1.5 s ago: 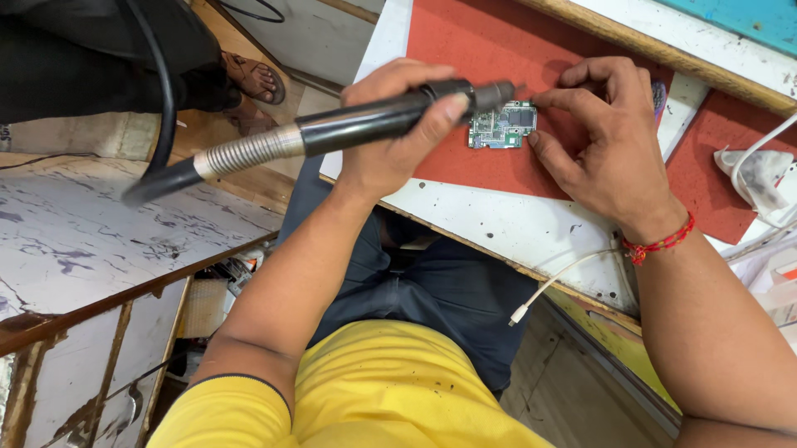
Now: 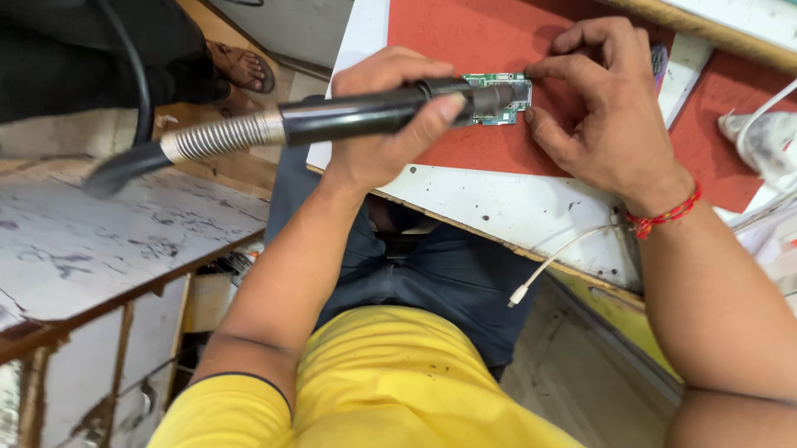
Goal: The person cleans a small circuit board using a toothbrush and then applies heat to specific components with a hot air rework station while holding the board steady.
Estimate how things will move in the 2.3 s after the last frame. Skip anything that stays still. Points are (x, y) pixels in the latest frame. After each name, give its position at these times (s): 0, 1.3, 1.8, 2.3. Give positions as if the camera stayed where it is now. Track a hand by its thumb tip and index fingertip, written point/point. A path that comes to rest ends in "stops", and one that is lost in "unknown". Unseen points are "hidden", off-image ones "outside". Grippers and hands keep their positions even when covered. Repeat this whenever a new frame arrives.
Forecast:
black hot air rework gun: (339, 117) (323, 111) (336, 121) (325, 110)
left hand: (450, 96)/(440, 66) (431, 88)/(423, 70) (432, 91)/(423, 76) (428, 85)/(420, 67)
right hand: (533, 115)/(540, 81) (529, 109)/(525, 65) stops

